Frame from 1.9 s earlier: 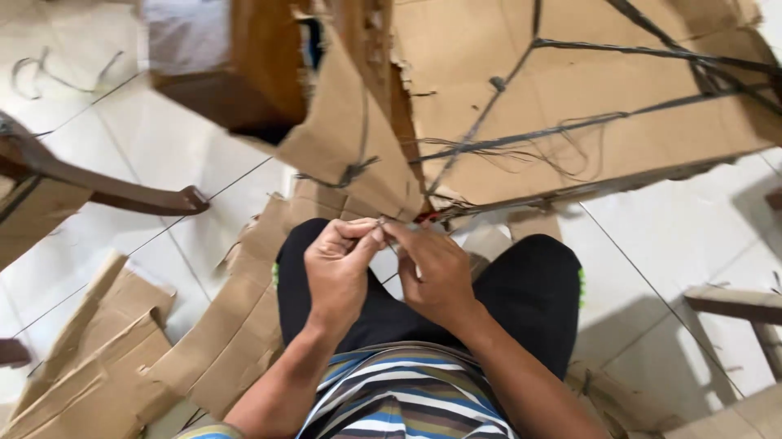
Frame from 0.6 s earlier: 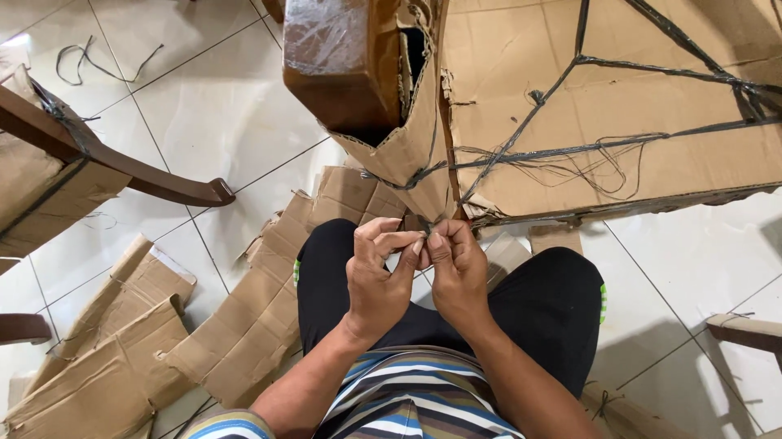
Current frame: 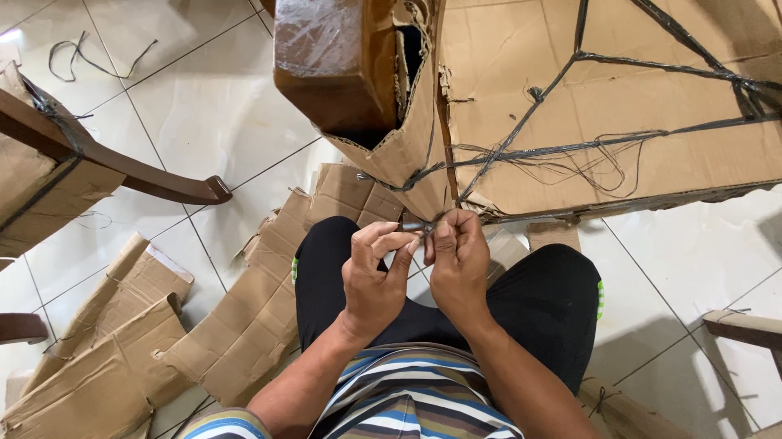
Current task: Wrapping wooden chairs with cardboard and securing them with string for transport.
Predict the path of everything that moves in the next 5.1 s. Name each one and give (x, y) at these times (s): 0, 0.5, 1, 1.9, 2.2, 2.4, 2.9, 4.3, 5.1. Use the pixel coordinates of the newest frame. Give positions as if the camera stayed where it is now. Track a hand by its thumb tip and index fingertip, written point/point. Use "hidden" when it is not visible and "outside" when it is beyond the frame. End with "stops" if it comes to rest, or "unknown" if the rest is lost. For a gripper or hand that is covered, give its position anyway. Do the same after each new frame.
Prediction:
left hand: (411, 243)/(391, 222) (400, 227)/(386, 218) (412, 224)/(416, 220) (415, 221)/(415, 221) (406, 224)/(408, 226) (414, 233)/(414, 237) (410, 228)/(409, 248) (414, 235)/(407, 231) (338, 224)/(338, 216)
right hand: (445, 223)/(436, 230) (466, 205)/(458, 212) (475, 206)/(468, 203) (474, 208)/(470, 206) (458, 216)/(444, 227) (440, 222)/(434, 238) (457, 208)/(451, 226) (415, 259)/(408, 248) (453, 236)/(456, 213)

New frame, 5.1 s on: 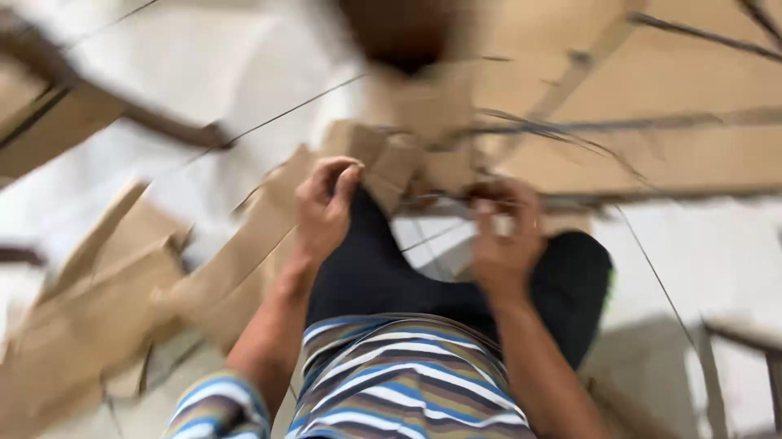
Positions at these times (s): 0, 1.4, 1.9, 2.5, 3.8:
folded cardboard sheet: hidden (264, 156) (254, 195) (276, 192) (145, 288)
left hand: (354, 178)/(354, 169) (264, 232)/(274, 230) (273, 258)/(287, 252) (283, 252)/(294, 247) (229, 316)/(225, 310)
right hand: (477, 206)/(486, 181) (496, 216)/(508, 173) (497, 215)/(524, 178) (489, 206)/(517, 164) (482, 222)/(500, 193)

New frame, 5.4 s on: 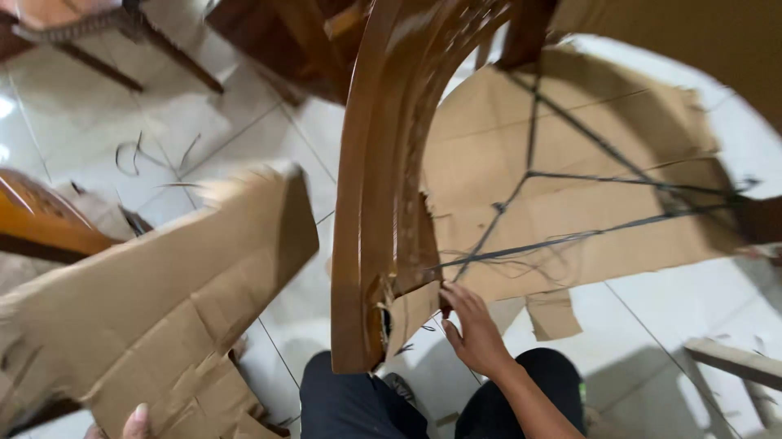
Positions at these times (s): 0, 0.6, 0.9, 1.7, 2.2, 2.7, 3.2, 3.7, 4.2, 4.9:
folded cardboard sheet: hidden (118, 387) hidden outside outside outside outside (300, 2) (322, 35) (323, 36)
curved-back wooden armchair with cardboard wrapping: (538, 171) (538, 171) (538, 171) (538, 171) (538, 171) (538, 171) (538, 171) (538, 171) (538, 171) (532, 153)

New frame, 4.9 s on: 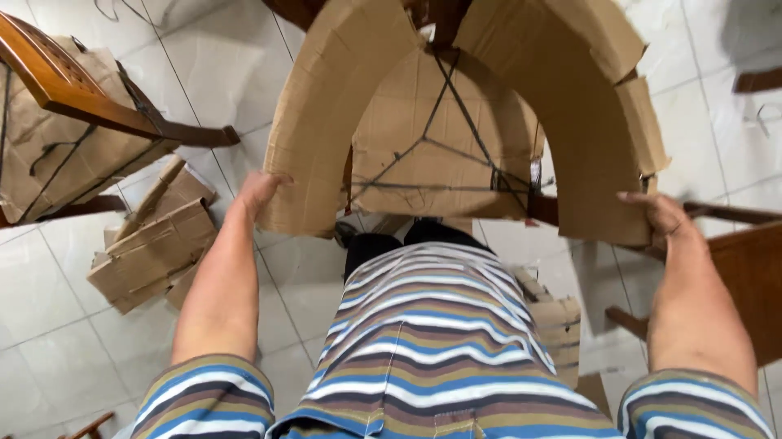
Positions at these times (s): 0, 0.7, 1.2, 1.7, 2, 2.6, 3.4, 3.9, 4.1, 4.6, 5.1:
folded cardboard sheet: (324, 110) (334, 104) (338, 107) (335, 107) (332, 104) (315, 123) (313, 115) (337, 121) (337, 125) (329, 120) (322, 127)
left hand: (287, 182)/(286, 179) (289, 187)/(287, 191) (306, 183)/(299, 179) (302, 180)/(274, 155) (296, 175)/(273, 167) (296, 182)/(264, 180) (291, 183)/(269, 187) (305, 179)/(282, 190) (303, 185)/(281, 194) (293, 197)/(271, 202) (296, 199)/(273, 199)
right hand: (626, 197)/(626, 202) (621, 213)/(625, 216) (635, 213)/(641, 211) (626, 206)/(669, 171) (633, 185)/(672, 159) (643, 169)/(687, 144) (638, 164)/(688, 133) (542, 132)/(557, 112) (424, 143)/(425, 134) (374, 88)/(376, 98) (369, 97)/(363, 104)

